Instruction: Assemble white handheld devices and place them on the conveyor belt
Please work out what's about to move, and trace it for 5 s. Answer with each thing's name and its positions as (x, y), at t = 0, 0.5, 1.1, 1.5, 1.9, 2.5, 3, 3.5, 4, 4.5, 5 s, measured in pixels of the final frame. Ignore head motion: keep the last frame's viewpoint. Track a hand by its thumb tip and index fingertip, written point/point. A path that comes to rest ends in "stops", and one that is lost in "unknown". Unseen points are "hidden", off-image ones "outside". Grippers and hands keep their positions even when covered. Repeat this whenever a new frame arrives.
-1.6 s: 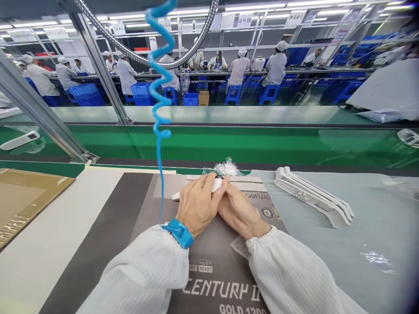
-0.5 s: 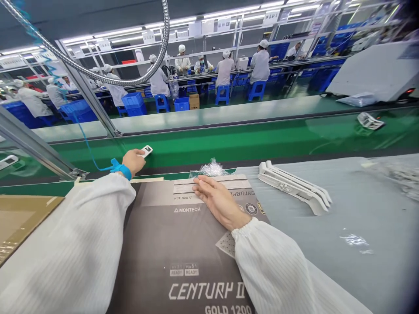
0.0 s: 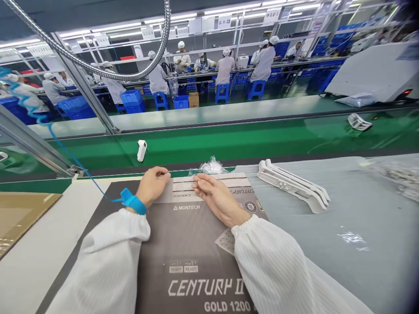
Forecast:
left hand: (168, 174)/(167, 173) (180, 188)/(182, 186) stops
right hand: (197, 181)/(199, 176) (193, 193)/(198, 179) stops

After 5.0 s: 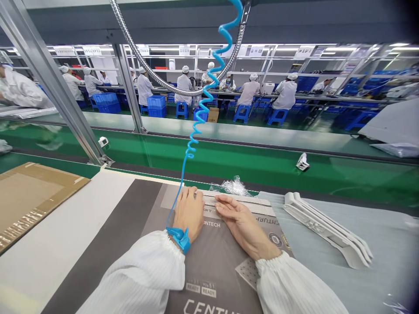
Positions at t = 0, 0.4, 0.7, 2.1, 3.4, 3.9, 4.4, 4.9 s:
white device body with circuit board: (302, 162) (302, 162) (302, 162) (302, 162) (302, 162) (219, 153) (183, 207) (162, 192)
left hand: (202, 201)/(203, 198) (202, 201)/(203, 198) (202, 201)/(202, 198) (202, 202)/(202, 198) (197, 196)/(203, 195) (197, 197)/(203, 196) (216, 200)/(220, 196) (197, 190)/(200, 190)
right hand: (217, 207)/(220, 197) (217, 207)/(220, 197) (217, 207)/(220, 198) (217, 206)/(219, 198) (237, 172)/(238, 170) (233, 159)/(234, 157) (237, 183)/(232, 179) (228, 197)/(229, 203)

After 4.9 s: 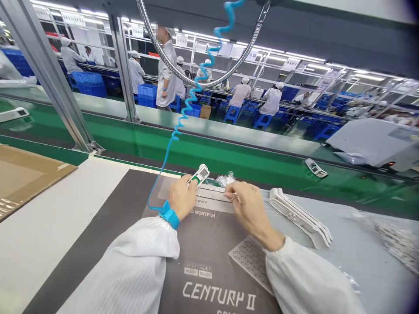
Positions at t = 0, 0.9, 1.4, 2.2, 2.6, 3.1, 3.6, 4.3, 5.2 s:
white device body with circuit board: (199, 175) (189, 172) (191, 170) (220, 200) (226, 188) (217, 192) (214, 192) (126, 136) (126, 136)
white plastic cover shell: (298, 220) (298, 220) (287, 207) (218, 205) (229, 191) (217, 196) (214, 196) (126, 136) (126, 136)
left hand: (196, 182)/(197, 183) (188, 177)/(189, 178) (194, 173)/(193, 176) (210, 202)/(213, 193) (223, 199)/(225, 191) (220, 197)/(215, 187) (223, 201)/(221, 187) (161, 157)/(160, 149) (201, 196)/(203, 196)
right hand: (225, 190)/(226, 195) (229, 180)/(230, 182) (287, 211)/(293, 221) (224, 210)/(226, 190) (242, 184)/(232, 182) (239, 183)/(224, 185) (230, 185)/(222, 186) (224, 187)/(219, 186) (217, 201)/(218, 189)

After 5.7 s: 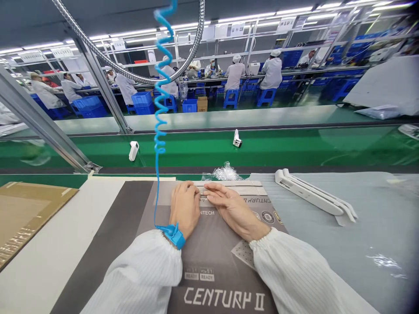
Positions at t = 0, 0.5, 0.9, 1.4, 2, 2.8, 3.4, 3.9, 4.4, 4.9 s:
white device body with circuit board: (237, 139) (237, 139) (237, 139) (237, 139) (191, 170) (180, 177) (183, 179) (166, 175) (181, 177) (170, 176)
left hand: (197, 193)/(200, 194) (196, 193)/(200, 194) (194, 191)/(199, 190) (190, 189)/(195, 186) (194, 180)/(191, 169) (190, 182)/(192, 185) (193, 187)/(194, 188) (180, 180)/(183, 183) (189, 186)/(190, 187) (182, 180)/(185, 187)
right hand: (208, 196)/(209, 186) (208, 196)/(208, 186) (209, 194)/(209, 186) (216, 144)/(217, 141) (215, 151)/(209, 152) (214, 170)/(216, 174) (200, 170)/(206, 177) (218, 173)/(222, 177) (202, 165)/(204, 168) (248, 177)/(244, 176)

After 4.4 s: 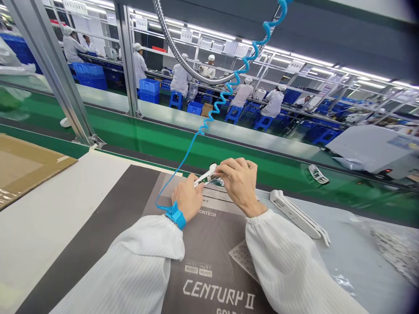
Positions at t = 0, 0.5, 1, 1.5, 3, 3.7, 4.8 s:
white device body with circuit board: (206, 174) (193, 170) (195, 169) (202, 169) (234, 197) (242, 194) (255, 190)
white plastic cover shell: (297, 218) (297, 218) (281, 209) (291, 210) (243, 201) (255, 197) (263, 190)
left hand: (199, 184)/(198, 185) (194, 177)/(194, 184) (194, 177)/(196, 183) (206, 175)/(205, 173) (227, 208)/(221, 194) (233, 201)/(227, 183) (219, 186)/(213, 187)
right hand: (219, 168)/(218, 171) (253, 190)/(247, 188) (286, 213)/(284, 221) (282, 204)/(288, 212) (248, 186)/(236, 186) (237, 184)/(225, 185) (241, 182)/(228, 182)

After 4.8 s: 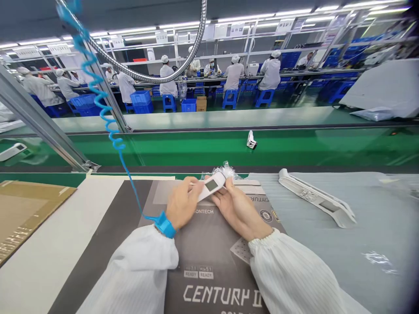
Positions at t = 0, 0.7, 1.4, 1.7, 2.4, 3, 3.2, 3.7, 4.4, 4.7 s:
white device body with circuit board: (211, 186) (158, 145) (88, 153) stops
white device body with circuit board: (251, 140) (251, 140) (251, 140) (251, 140) (208, 144) (194, 183) (199, 190) (177, 180) (173, 180) (177, 182)
white plastic cover shell: (211, 186) (158, 145) (88, 153) stops
white plastic cover shell: (318, 197) (318, 197) (318, 197) (318, 197) (318, 197) (318, 197) (318, 197) (318, 197) (301, 189) (300, 188)
left hand: (205, 183)/(203, 184) (157, 154)/(156, 147) (186, 187)/(185, 182) (187, 188)/(187, 182) (184, 186)/(187, 183) (197, 183)/(203, 180) (203, 188)/(207, 188) (181, 178)/(182, 179) (188, 174)/(187, 176) (192, 175)/(190, 176)
right hand: (226, 174)/(213, 177) (211, 185)/(208, 181) (207, 190)/(206, 182) (208, 189)/(207, 184) (209, 150)/(209, 150) (208, 172)/(216, 178) (214, 182)/(214, 179) (215, 177)/(217, 183) (322, 202)/(327, 209) (313, 200)/(323, 200)

